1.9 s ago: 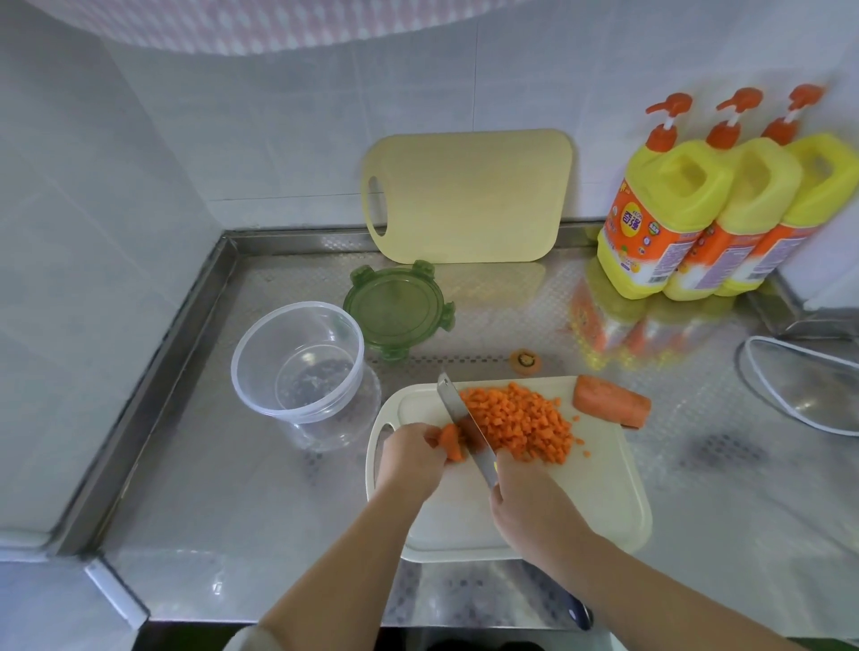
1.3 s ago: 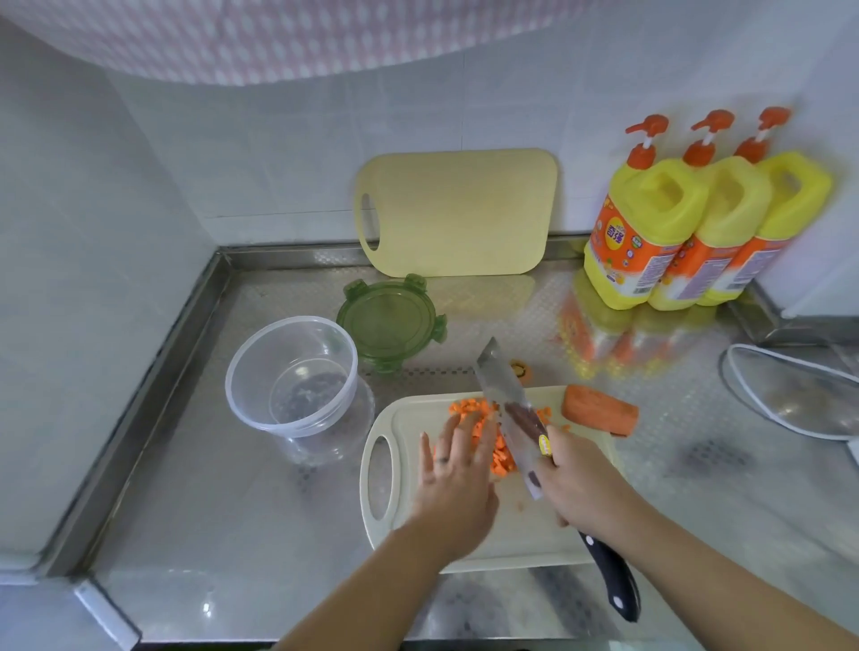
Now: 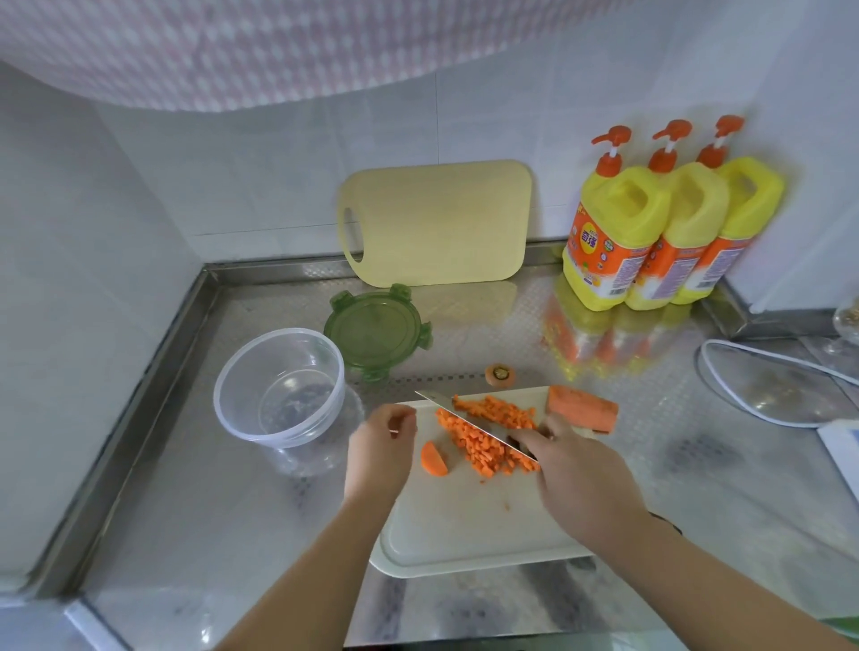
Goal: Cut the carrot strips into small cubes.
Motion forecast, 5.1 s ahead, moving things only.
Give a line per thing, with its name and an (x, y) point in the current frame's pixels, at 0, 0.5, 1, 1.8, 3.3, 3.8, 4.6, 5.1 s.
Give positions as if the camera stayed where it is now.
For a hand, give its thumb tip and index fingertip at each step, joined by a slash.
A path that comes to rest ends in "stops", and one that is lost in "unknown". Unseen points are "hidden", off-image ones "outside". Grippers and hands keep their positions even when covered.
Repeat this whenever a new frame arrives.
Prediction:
cleaver with black handle: (513, 446) (537, 463) (550, 465) (473, 471) (465, 475) (464, 480) (456, 475) (453, 464)
pile of diced carrot: (487, 438) (509, 427) (518, 430) (495, 433) stops
left hand: (406, 416)/(415, 411) (455, 422)/(486, 435) (481, 415)/(517, 407) (428, 449)/(422, 445) (423, 455)/(423, 453) (421, 454)/(433, 453) (429, 459)/(423, 454) (426, 462)/(420, 457)
right hand: (543, 464)/(509, 429) (605, 539)/(567, 501) (582, 477)/(549, 459) (482, 479)/(475, 473) (473, 480)/(462, 467) (470, 487)/(459, 474) (472, 485)/(456, 464) (483, 497)/(459, 455)

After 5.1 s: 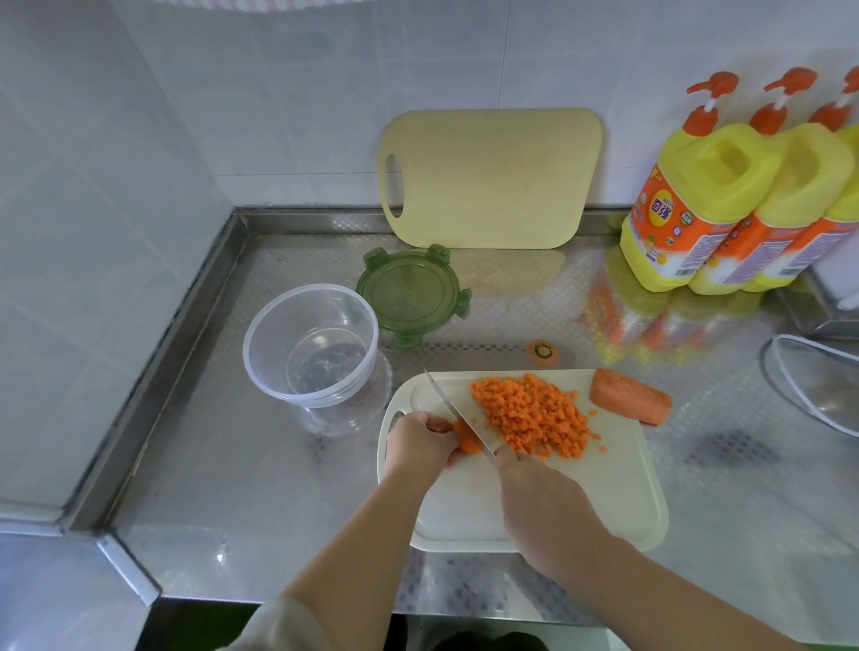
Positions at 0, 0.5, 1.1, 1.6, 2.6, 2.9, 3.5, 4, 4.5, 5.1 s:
cleaver with black handle: (490, 444) (498, 448) (502, 451) (494, 465) (502, 458) (495, 463) (488, 464) (489, 461) (531, 436) (545, 445)
right hand: (520, 482)/(497, 435) (511, 458)/(503, 455) (518, 463)/(512, 467) (517, 479)/(496, 448) (518, 469)/(505, 459) (515, 472)/(498, 454) (515, 485)/(494, 442) (513, 488)/(495, 447) (539, 440)/(551, 457) (559, 454)/(571, 469)

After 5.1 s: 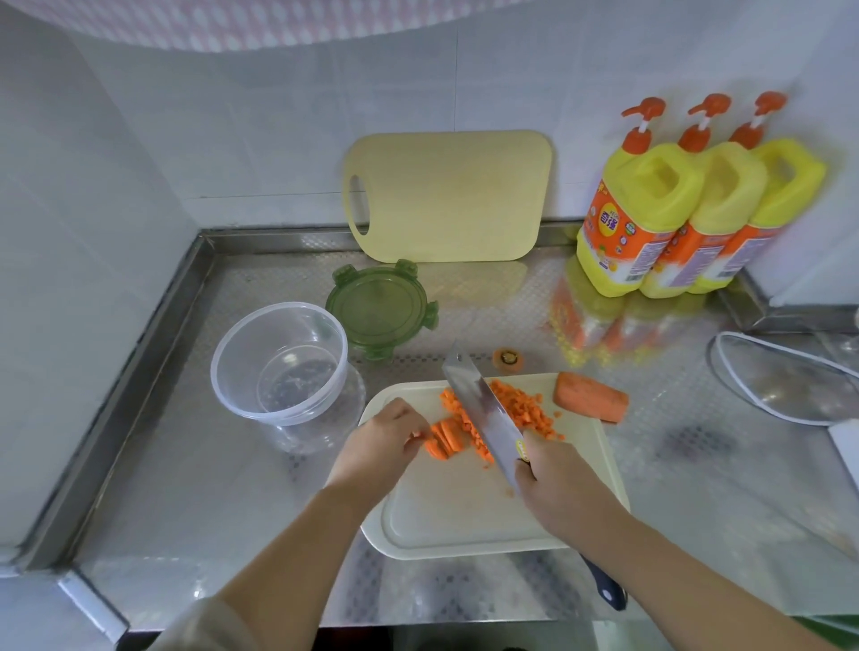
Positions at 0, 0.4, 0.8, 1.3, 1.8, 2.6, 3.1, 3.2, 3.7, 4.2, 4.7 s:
cleaver with black handle: (509, 447) (487, 454) (482, 460) (471, 464) (470, 460) (462, 469) (461, 468) (461, 468) (456, 469) (463, 463) (509, 426)
left hand: (420, 433)/(429, 431) (426, 446)/(440, 445) (427, 445)/(434, 435) (425, 439)/(416, 431) (431, 448)/(427, 443) (429, 445)/(431, 444) (426, 443)/(429, 444) (427, 444)/(428, 444) (423, 444)/(433, 445) (423, 443)/(432, 453) (416, 428)/(443, 407)
right hand: (523, 454)/(533, 468) (499, 461)/(511, 477) (498, 470)/(508, 484) (487, 471)/(481, 479) (486, 470)/(477, 469) (481, 476)/(466, 455) (479, 476)/(462, 449) (477, 478)/(460, 449) (478, 479)/(462, 454) (475, 468)/(460, 471) (518, 426)/(519, 437)

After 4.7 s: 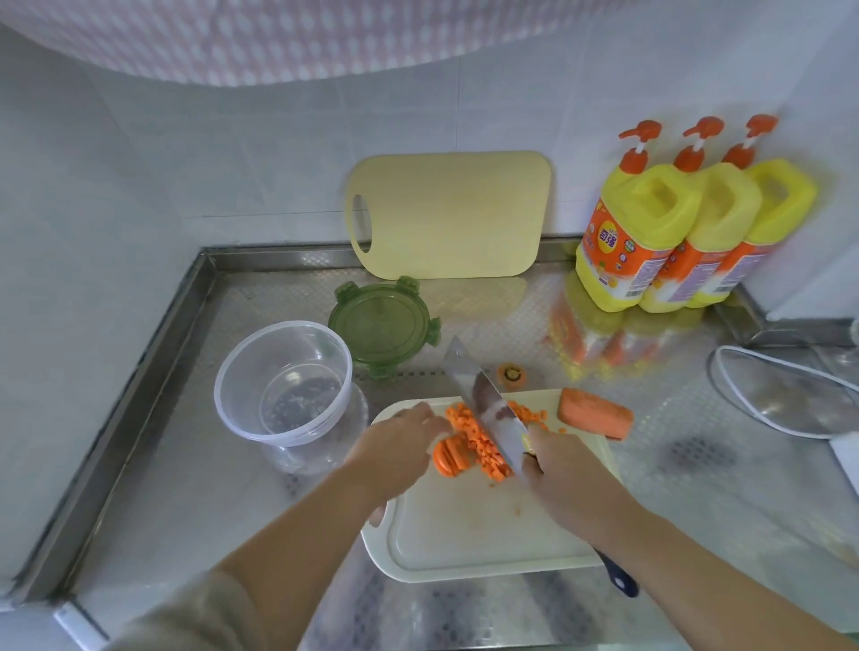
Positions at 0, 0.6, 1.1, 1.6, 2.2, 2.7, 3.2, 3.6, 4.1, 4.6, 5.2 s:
cleaver with black handle: (517, 444) (522, 447) (498, 472) (491, 478) (474, 500) (502, 488) (491, 484) (490, 481) (485, 481) (494, 478) (478, 479)
small sliced carrot piece: (452, 455) (453, 459) (444, 477) (449, 476) (443, 481) (448, 473) stops
left hand: (422, 447)/(449, 425) (438, 446)/(457, 430) (441, 484)/(429, 459) (457, 481)/(432, 457) (447, 486)/(437, 466) (448, 479)/(445, 462) (453, 480)/(439, 456) (449, 471)/(446, 448) (451, 471)/(446, 452) (461, 471)/(444, 457) (456, 465)/(450, 461)
right hand: (527, 445)/(528, 456) (530, 449)/(543, 467) (507, 472)/(507, 482) (502, 483)/(504, 499) (499, 575)/(489, 517) (509, 495)/(499, 488) (499, 495)/(499, 503) (500, 492)/(505, 505) (494, 492)/(490, 498) (504, 487)/(493, 483) (493, 510)/(478, 485)

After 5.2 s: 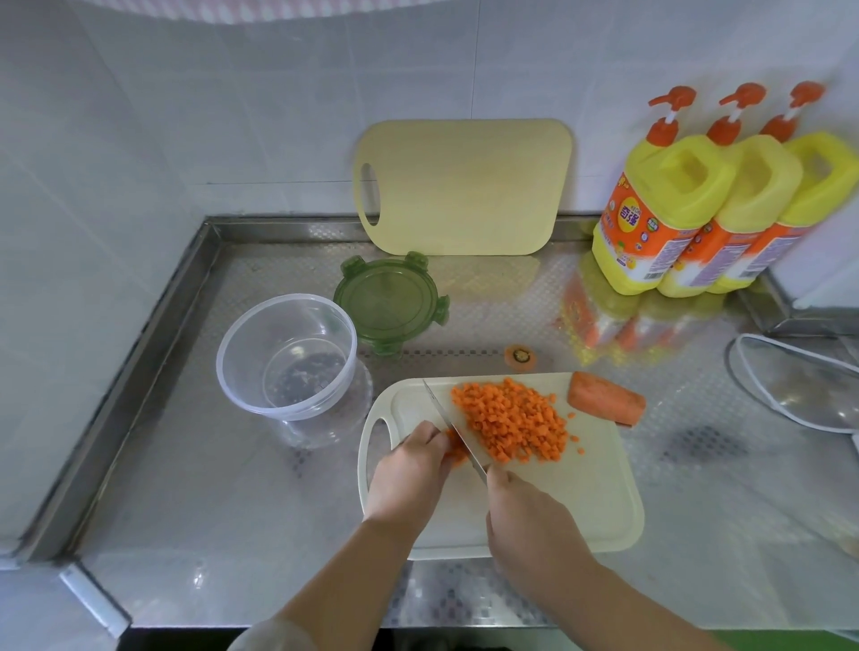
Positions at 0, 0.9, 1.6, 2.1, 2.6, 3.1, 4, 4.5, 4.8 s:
cleaver with black handle: (482, 460) (486, 467) (483, 457) (479, 472) (473, 466) (470, 471) (466, 466) (460, 468) (470, 453)
small sliced carrot piece: (454, 448) (449, 447) (449, 451) (445, 449) (446, 450) (440, 451) stops
left hand: (460, 445)/(454, 442) (451, 448)/(442, 449) (447, 444)/(448, 447) (445, 448)/(441, 444) (448, 448)/(446, 451) (437, 451)/(433, 447) (435, 448)/(431, 438) (442, 446)/(425, 446) (443, 444)/(429, 441)
right hand: (496, 492)/(482, 467) (494, 481)/(485, 467) (494, 468)/(499, 486) (495, 484)/(483, 472) (488, 483)/(480, 485) (488, 484)/(473, 473) (481, 475)/(472, 471) (481, 486)/(466, 470) (479, 466)/(478, 473)

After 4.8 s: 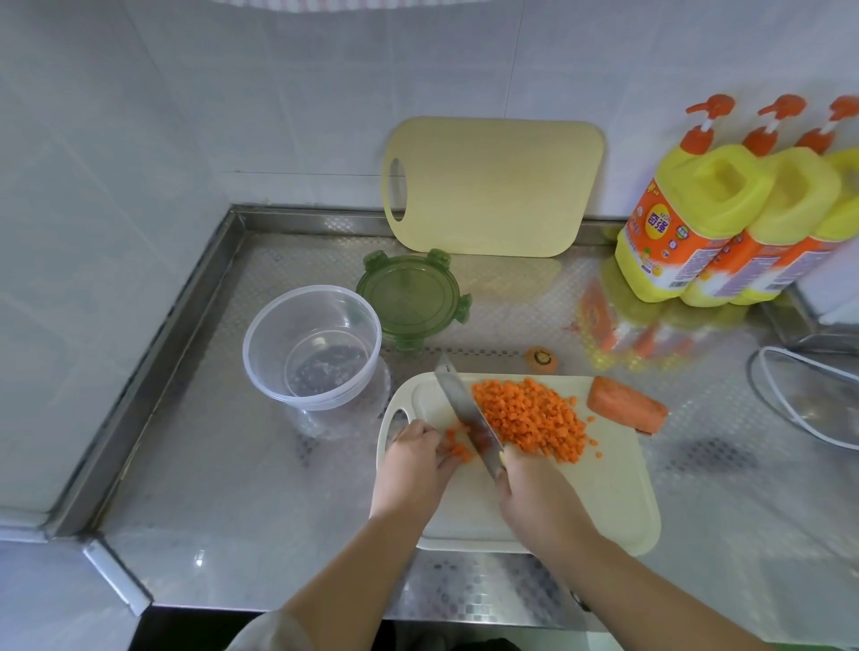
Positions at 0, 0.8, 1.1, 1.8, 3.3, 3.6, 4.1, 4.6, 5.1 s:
cleaver with black handle: (493, 451) (475, 464) (502, 450) (559, 456) (598, 483) (600, 475) (605, 481) (618, 445) (636, 450)
left hand: (463, 441)/(449, 438) (455, 447)/(446, 448) (458, 449)/(460, 442) (477, 435)/(479, 429) (537, 433)/(572, 433) (512, 452)/(555, 467) (539, 448)/(583, 445) (483, 386)/(514, 370) (551, 480)/(571, 408)
right hand: (501, 465)/(500, 472) (500, 490)/(482, 469) (504, 461)/(503, 475) (566, 462)/(587, 484) (660, 516)/(637, 499) (662, 504)/(642, 495) (673, 525)/(649, 506) (656, 466)/(627, 454) (643, 462)/(653, 462)

